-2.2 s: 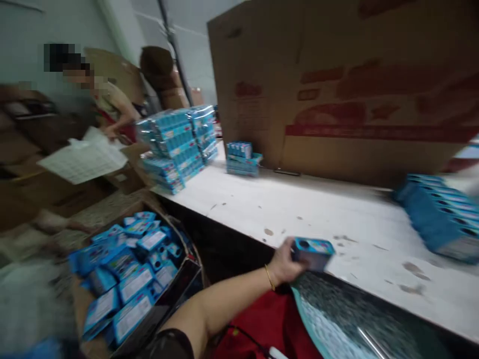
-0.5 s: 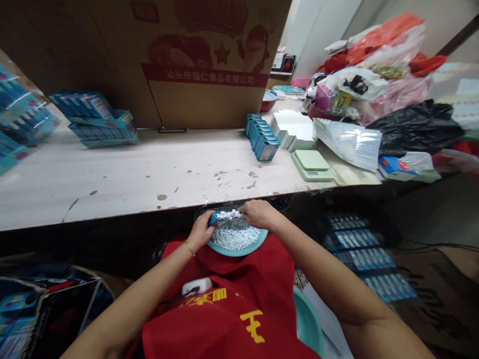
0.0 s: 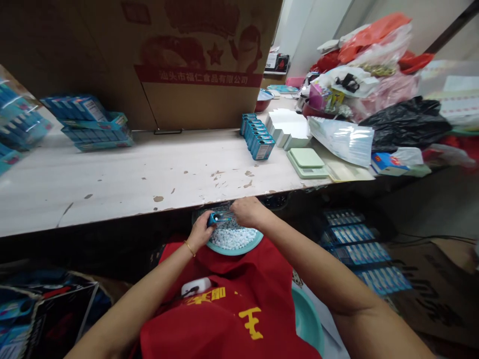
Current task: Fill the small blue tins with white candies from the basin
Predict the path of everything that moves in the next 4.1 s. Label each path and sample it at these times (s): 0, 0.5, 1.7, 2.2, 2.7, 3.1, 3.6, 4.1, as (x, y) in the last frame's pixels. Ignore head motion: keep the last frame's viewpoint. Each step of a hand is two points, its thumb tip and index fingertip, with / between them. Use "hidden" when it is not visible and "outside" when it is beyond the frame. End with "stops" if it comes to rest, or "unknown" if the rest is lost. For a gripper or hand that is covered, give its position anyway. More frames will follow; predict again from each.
small blue tin: (216, 218) (198, 220) (212, 217) (196, 219) (212, 218) (215, 218) (202, 220) (204, 218)
narrow metal scoop: (227, 212) (234, 224) (235, 212) (232, 225) (227, 215) (223, 213) (230, 224) (231, 217)
left hand: (214, 225)/(215, 213) (199, 226)/(195, 216) (208, 224)/(208, 213) (198, 225)/(192, 215) (210, 224)/(210, 213) (210, 226)/(211, 214) (202, 226)/(199, 216) (204, 224)/(201, 214)
right hand: (237, 213)/(235, 212) (238, 229)/(236, 226) (248, 215)/(246, 211) (234, 228)/(231, 222) (239, 218)/(235, 216) (233, 214)/(232, 215) (235, 229)/(232, 226) (242, 223)/(237, 217)

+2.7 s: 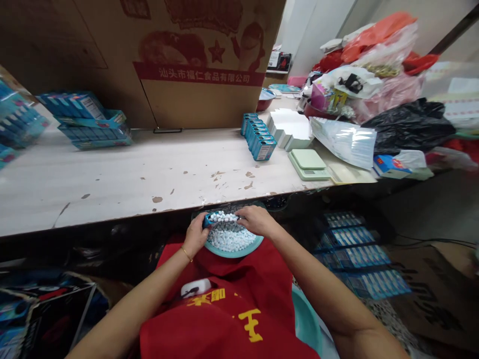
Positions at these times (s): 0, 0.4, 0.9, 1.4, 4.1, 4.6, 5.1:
small blue tin: (212, 219) (215, 220) (202, 221) (204, 219) (213, 176) stops
small blue tin: hidden hidden hidden hidden outside (178, 243) (200, 229)
narrow metal scoop: (228, 217) (224, 216) (230, 226) (232, 219) (238, 231) (233, 226) (231, 224)
left hand: (210, 226)/(211, 214) (210, 228)/(211, 215) (201, 228)/(199, 218) (204, 226)/(201, 215) outside (171, 235)/(173, 231) (200, 227)/(197, 220)
right hand: (239, 221)/(236, 218) (234, 217)/(233, 217) (235, 231)/(232, 227) (242, 225)/(237, 219) (246, 237)/(245, 232) (237, 229)/(235, 227) (230, 229)/(230, 224)

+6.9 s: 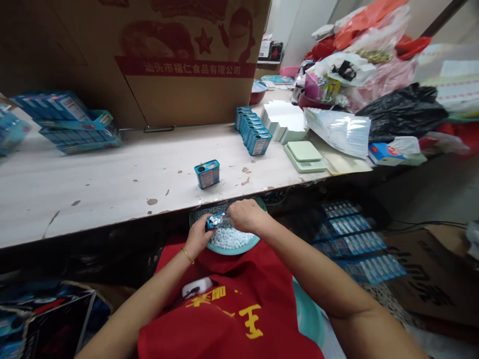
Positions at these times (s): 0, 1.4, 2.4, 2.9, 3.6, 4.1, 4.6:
small blue tin: (216, 221) (214, 217) (190, 221) (209, 220) (198, 221) (193, 219) (211, 220)
narrow metal scoop: (226, 216) (226, 213) (226, 223) (224, 215) (236, 226) (229, 219) (224, 217)
left hand: (214, 229)/(214, 217) (215, 224)/(214, 212) (193, 226)/(187, 217) (210, 226)/(208, 214) (201, 226)/(197, 217) (197, 225)/(191, 216) (213, 226)/(210, 215)
right hand: (233, 217)/(232, 214) (236, 216)/(236, 215) (231, 227)/(228, 221) (236, 219)/(232, 215) (244, 229)/(241, 226) (238, 225)/(233, 220) (234, 220)/(231, 214)

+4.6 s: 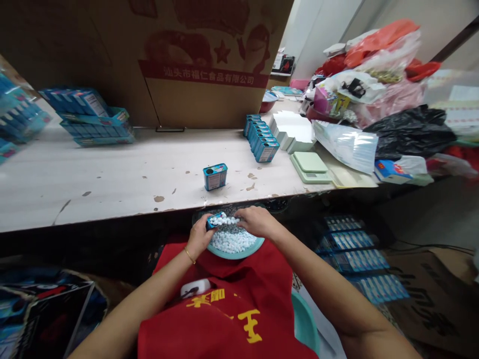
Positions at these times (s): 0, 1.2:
small blue tin: (215, 221) (204, 220)
left hand: (216, 228)/(215, 217) (206, 227)/(202, 217)

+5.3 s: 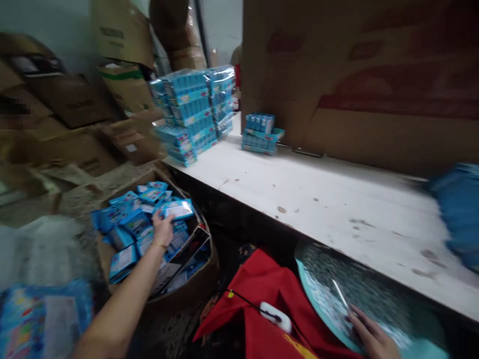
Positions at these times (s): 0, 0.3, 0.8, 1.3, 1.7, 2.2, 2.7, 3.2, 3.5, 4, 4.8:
small blue tin: (177, 210) (235, 218) (303, 250) (341, 264) (346, 272) (341, 267) (322, 257) (346, 267) (352, 272) (328, 254) (347, 270)
narrow metal scoop: hidden (362, 302) (342, 280) (399, 298) (388, 291) (398, 294) (346, 287) (391, 289) (394, 285) (354, 292) (385, 289)
left hand: (174, 213)/(166, 205) (226, 219)/(229, 214) (301, 250)/(295, 236) (340, 273)/(341, 260) (341, 278)/(348, 266) (339, 274)/(338, 259) (324, 260)/(319, 246) (344, 274)/(348, 261) (342, 276)/(349, 265) (330, 263)/(326, 248) (338, 274)/(348, 263)

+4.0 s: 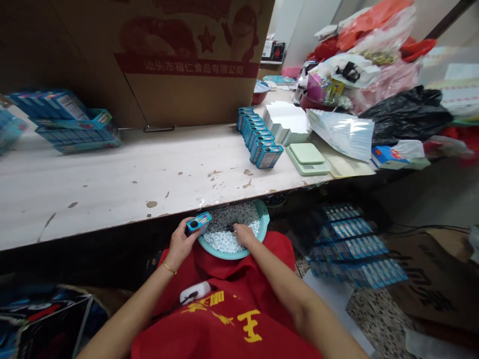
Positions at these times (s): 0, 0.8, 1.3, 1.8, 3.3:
small blue tin: (198, 223) (215, 222) (211, 221) (196, 224) (212, 226)
narrow metal scoop: (231, 227) (230, 221) (241, 220) (227, 227) (226, 223)
left hand: (201, 230)/(196, 219) (212, 231)/(214, 217) (208, 230)/(208, 218) (197, 231)/(192, 221) (207, 234)/(209, 221)
right hand: (238, 232)/(235, 228) (243, 225)/(237, 219) (255, 224)/(252, 221) (233, 230)/(231, 225) (238, 227)/(235, 224)

